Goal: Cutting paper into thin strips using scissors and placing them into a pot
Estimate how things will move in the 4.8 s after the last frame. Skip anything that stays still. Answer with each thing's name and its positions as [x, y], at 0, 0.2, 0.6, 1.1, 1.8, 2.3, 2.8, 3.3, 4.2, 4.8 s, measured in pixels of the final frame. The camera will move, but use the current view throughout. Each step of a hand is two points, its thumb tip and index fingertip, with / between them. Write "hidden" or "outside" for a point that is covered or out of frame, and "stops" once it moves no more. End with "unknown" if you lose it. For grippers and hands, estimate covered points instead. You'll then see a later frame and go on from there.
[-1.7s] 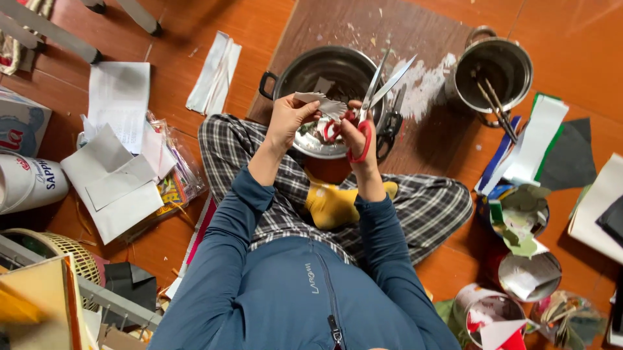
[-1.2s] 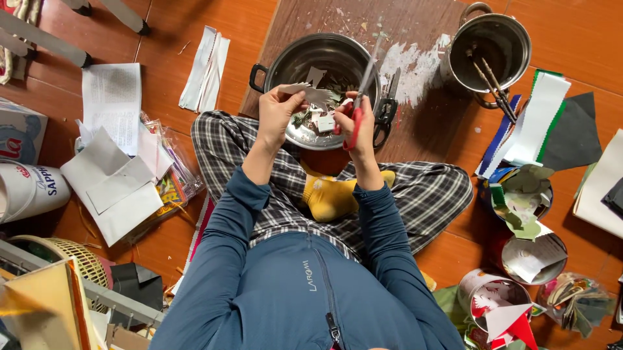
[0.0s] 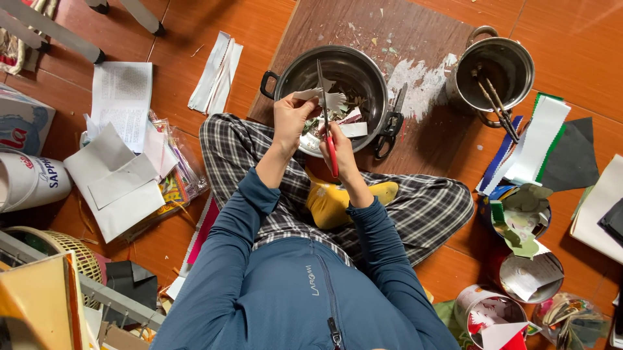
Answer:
red-handled scissors: [327, 126] [328, 125] [326, 127] [329, 127] [328, 125] [327, 127] [328, 130] [330, 129] [348, 129] [342, 139]
white paper cutout with jagged edge: [321, 98] [322, 97] [320, 97] [320, 98] [337, 105] [333, 108] [333, 110] [332, 112] [328, 106] [308, 121]
right hand: [320, 143]/[318, 132] [322, 143]/[320, 131] [317, 142]/[314, 130] [324, 147]/[320, 137] [321, 141]/[321, 130] [319, 143]/[316, 130] [319, 146]/[317, 133] [323, 146]/[321, 140] [339, 146]/[340, 134] [340, 155]/[338, 140]

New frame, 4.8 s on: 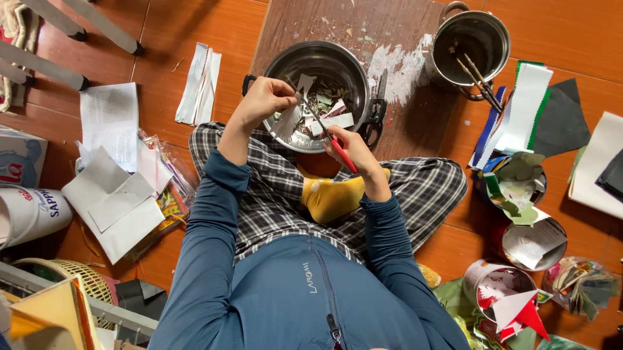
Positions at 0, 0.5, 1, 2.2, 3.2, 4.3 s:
red-handled scissors: [325, 132] [328, 138] [351, 152] [394, 177] [574, 326] [573, 334]
white paper cutout with jagged edge: [288, 119] [284, 128] [309, 120] [361, 180] [536, 273] [533, 280]
left hand: [297, 103]/[297, 97] [295, 112]/[297, 106] [327, 105]/[326, 105] [362, 164]/[375, 161] [391, 211]/[390, 209] [396, 208]/[410, 196]
right hand: [325, 148]/[321, 134] [331, 157]/[329, 142] [343, 157]/[348, 151] [383, 178]/[394, 161] [548, 299]/[571, 314] [549, 306]/[569, 321]

